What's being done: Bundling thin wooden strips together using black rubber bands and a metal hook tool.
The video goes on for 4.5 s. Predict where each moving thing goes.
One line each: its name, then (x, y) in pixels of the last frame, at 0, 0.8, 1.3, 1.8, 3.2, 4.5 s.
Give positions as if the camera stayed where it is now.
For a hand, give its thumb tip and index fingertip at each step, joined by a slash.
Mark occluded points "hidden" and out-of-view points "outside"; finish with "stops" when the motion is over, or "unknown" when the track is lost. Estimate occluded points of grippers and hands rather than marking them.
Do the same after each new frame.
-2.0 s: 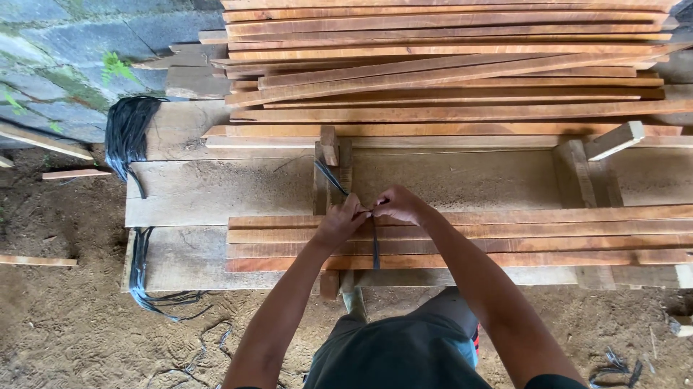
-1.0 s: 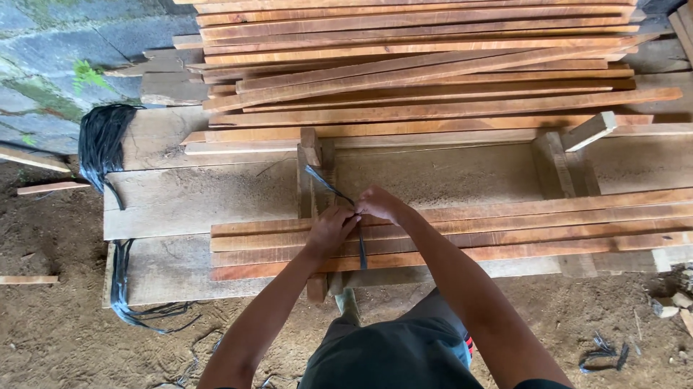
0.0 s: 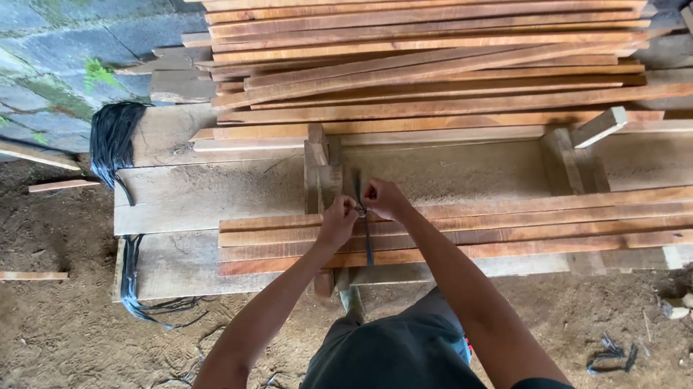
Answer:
bundle of thin wooden strips: (476, 230) (476, 230) (476, 230) (476, 230) (462, 240) (448, 239)
black rubber band: (365, 218) (364, 217) (364, 217) (361, 217) (379, 218) (379, 218)
left hand: (353, 212)/(354, 206) (356, 211)/(353, 208) (357, 212)/(357, 210) (353, 217)/(354, 214) (302, 211)/(296, 207) (287, 295)/(297, 264)
right hand: (363, 203)/(367, 200) (358, 194)/(368, 189) (361, 188)/(360, 186) (360, 188)/(361, 183) (379, 213)/(385, 206) (304, 236)/(328, 223)

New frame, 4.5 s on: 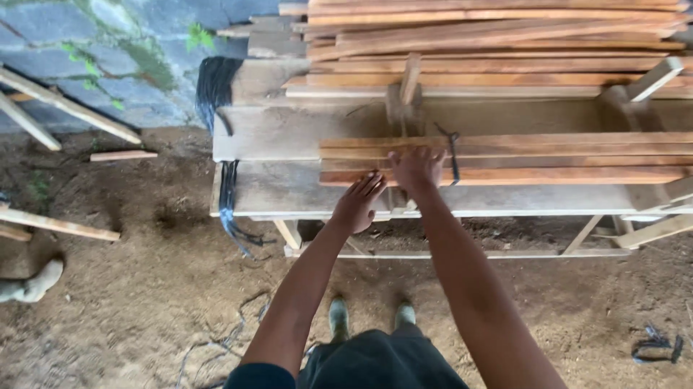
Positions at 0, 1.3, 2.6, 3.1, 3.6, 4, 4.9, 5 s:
bundle of thin wooden strips: (525, 160) (518, 156) (556, 156) stops
black rubber band: hidden (229, 182) (488, 195) (552, 193) (532, 138) (540, 117) (642, 100) (690, 107)
left hand: (371, 213)/(386, 180) (236, 183)/(243, 179) (475, 199)/(457, 199) (537, 190)/(541, 187) (464, 123)/(470, 121) (459, 96)/(464, 99) (631, 95)/(631, 94) (659, 102)/(658, 99)
right hand: (394, 153)/(412, 148) (403, 155)/(413, 161) (493, 198)/(481, 200) (568, 207)/(559, 214) (602, 160)/(598, 161) (627, 140)/(622, 139) outside outside

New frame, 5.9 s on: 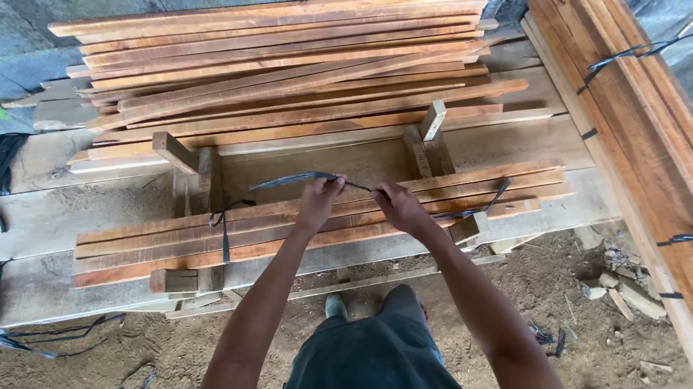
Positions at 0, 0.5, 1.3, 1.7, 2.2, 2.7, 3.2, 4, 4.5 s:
black rubber band: (368, 189) (410, 178) (417, 184) (424, 171) (410, 178) (410, 183) (400, 191) (429, 244) (426, 240)
left hand: (342, 179)/(346, 177) (372, 247)/(371, 194) (372, 240)/(375, 198) (388, 258)/(402, 253) (393, 253)/(386, 247) (403, 251)/(402, 239) (393, 262)/(400, 245) (404, 278)/(419, 269) (420, 266)/(426, 261)
right hand: (375, 194)/(374, 195) (400, 166)/(398, 168) (394, 178)/(395, 179) (403, 171)/(401, 173) (396, 177)/(393, 178) (394, 181)/(396, 187) (402, 193)/(403, 199) (441, 266)/(435, 273) (444, 202)/(434, 212)

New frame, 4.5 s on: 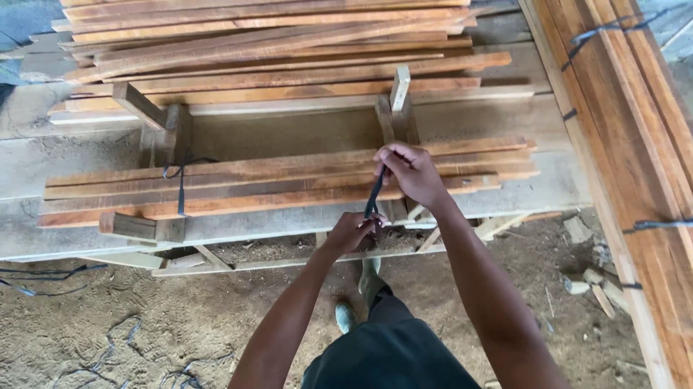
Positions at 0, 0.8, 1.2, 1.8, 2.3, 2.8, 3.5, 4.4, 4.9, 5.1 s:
black rubber band: (375, 194) (368, 160) (365, 151) (363, 150) (362, 153) (363, 153) (364, 144) (367, 143) stops
left hand: (373, 224)/(380, 221) (364, 138)/(361, 143) (371, 140)/(364, 146) (370, 139)/(364, 141) (365, 139)/(362, 149) (364, 137)/(368, 156) (354, 129)/(362, 136) (360, 130)/(362, 145) stops
right hand: (387, 152)/(377, 162) (375, 129)/(375, 127) (374, 136)/(372, 129) (371, 137)/(371, 139) (387, 126)/(383, 122) (376, 131)/(371, 132) (386, 124)/(381, 127) (376, 123)/(376, 126) (377, 126)/(376, 134) (375, 128)/(375, 133)

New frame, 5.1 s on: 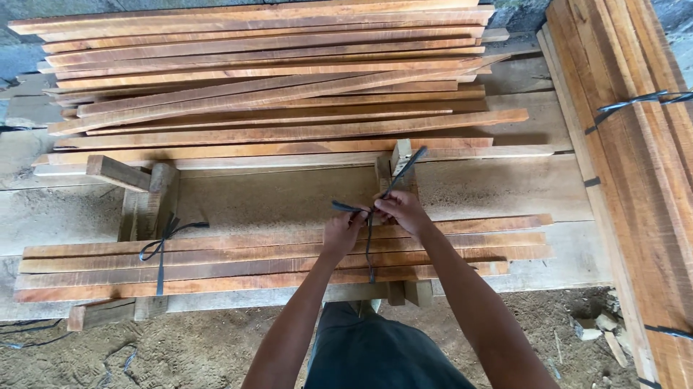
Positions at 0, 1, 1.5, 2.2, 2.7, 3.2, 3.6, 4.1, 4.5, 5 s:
left hand: (363, 210)/(360, 220) (362, 209)/(359, 222) (363, 210)/(360, 215) (365, 215)/(360, 220) (365, 222)/(365, 228) (361, 219)/(365, 227) (361, 213)/(371, 228) (351, 227)/(360, 247) (355, 237)/(366, 252) (361, 231)/(373, 242)
right hand: (376, 203)/(376, 205) (376, 197)/(377, 206) (377, 198)/(377, 203) (375, 196)/(377, 206) (376, 198)/(387, 209) (372, 178)/(367, 188) (366, 179)/(367, 191) (366, 177)/(368, 187) (351, 188)/(359, 197) (351, 198)/(355, 200)

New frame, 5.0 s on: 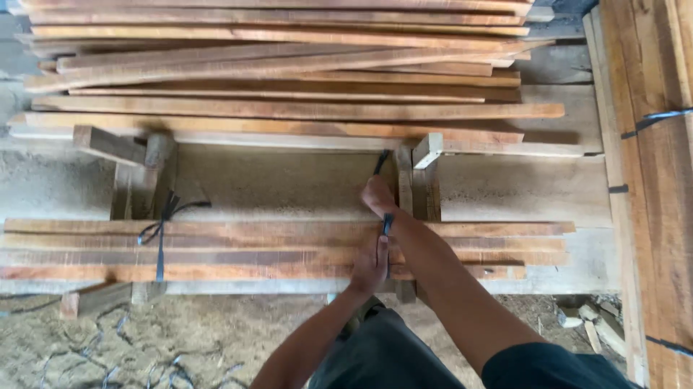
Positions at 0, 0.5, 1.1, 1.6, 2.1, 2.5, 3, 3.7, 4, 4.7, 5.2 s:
black rubber band: (387, 226) (382, 227) (380, 227) (382, 231) (383, 229) (382, 230) (376, 232) (379, 226) (371, 220) (375, 227) (373, 226)
left hand: (383, 235)/(394, 245) (374, 230)/(384, 248) (371, 228)/(384, 233) (378, 219)/(379, 244) (373, 230)/(379, 249) (373, 231)/(379, 247) (369, 233)/(372, 255) (371, 226)/(372, 247) (364, 218)/(371, 237) (367, 225)/(371, 243) (369, 229)/(368, 247)
right hand: (366, 189)/(370, 191) (367, 177)/(372, 188) (356, 182)/(363, 192) (368, 176)/(372, 189) (364, 178)/(370, 193) (360, 183)/(367, 191) (364, 180)/(368, 194) (359, 183)/(365, 194) (357, 177)/(364, 189) (347, 192)/(366, 192) (352, 174)/(361, 188)

